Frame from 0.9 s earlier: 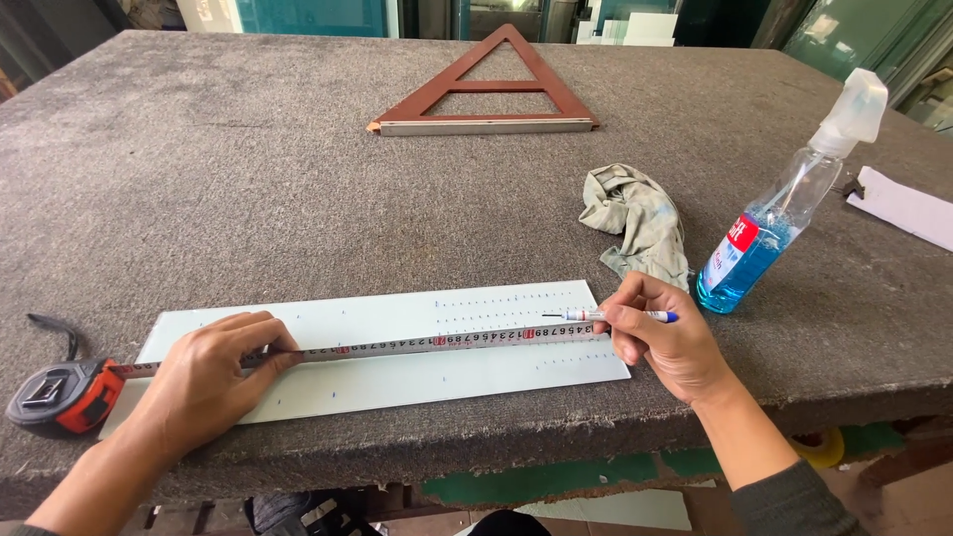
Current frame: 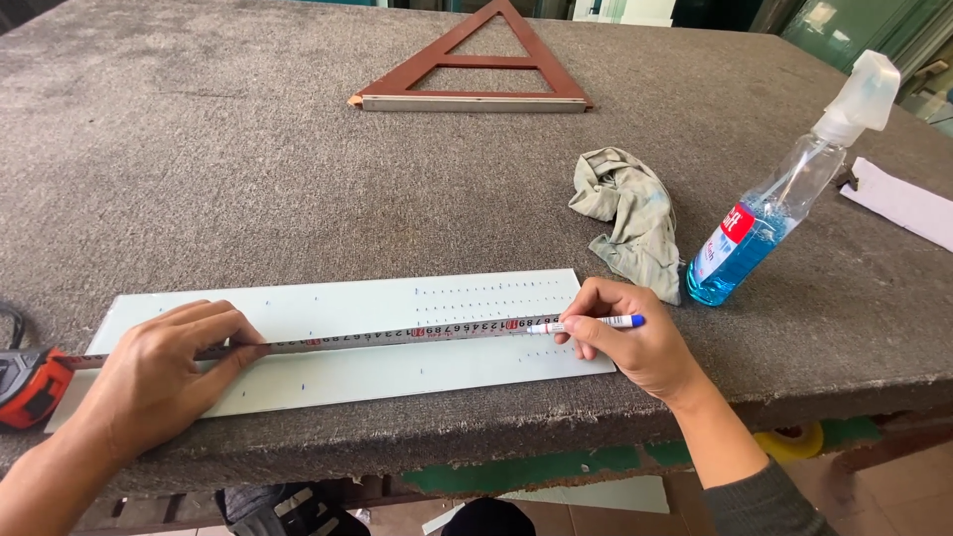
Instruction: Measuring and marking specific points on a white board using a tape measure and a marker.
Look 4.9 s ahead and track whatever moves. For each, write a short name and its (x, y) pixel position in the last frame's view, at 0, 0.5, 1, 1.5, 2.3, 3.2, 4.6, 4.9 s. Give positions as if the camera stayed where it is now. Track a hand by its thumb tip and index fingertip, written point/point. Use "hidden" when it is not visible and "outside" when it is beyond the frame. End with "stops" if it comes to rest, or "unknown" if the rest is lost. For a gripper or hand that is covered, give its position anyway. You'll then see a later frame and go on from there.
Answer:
white marker with blue end: (587, 325) (577, 327) (576, 328) (576, 325) (565, 330) (561, 326) (556, 321) (551, 329)
right hand: (565, 323)/(573, 334) (555, 329)/(562, 337) (554, 329)/(563, 338) (555, 327)/(564, 334) (545, 332)/(551, 339) (541, 327)/(544, 334) (536, 323)/(540, 331) (528, 330)/(537, 340)

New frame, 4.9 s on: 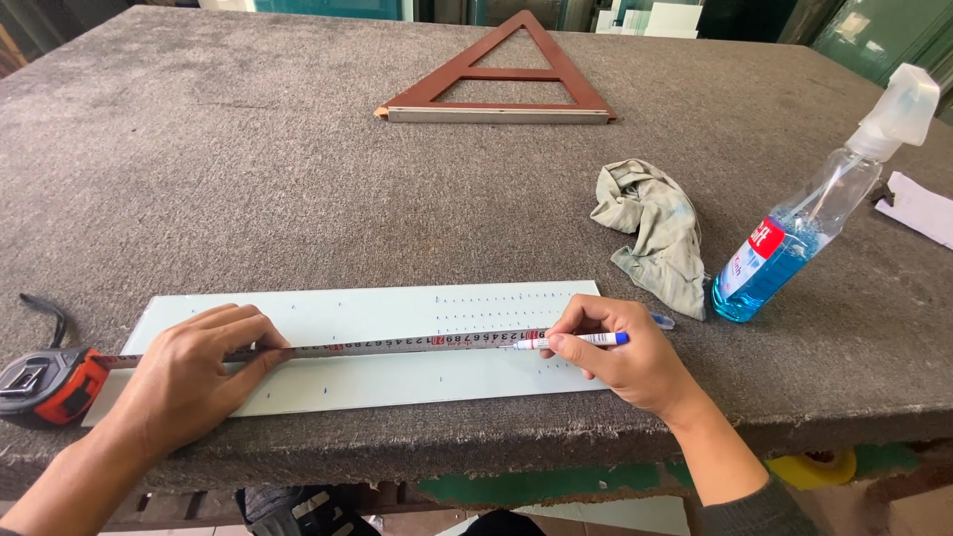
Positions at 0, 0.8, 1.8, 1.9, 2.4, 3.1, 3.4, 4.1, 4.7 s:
white marker with blue end: (572, 341) (568, 342) (564, 345) (563, 345) (561, 345) (561, 343) (566, 332) (550, 344) (551, 345)
right hand: (549, 341)/(558, 351) (545, 343)/(554, 354) (542, 347)/(545, 354) (541, 348)/(545, 354) (538, 348)/(542, 354) (540, 345)/(544, 352) (547, 334)/(551, 342) (528, 350)/(533, 354) (529, 349)/(533, 355)

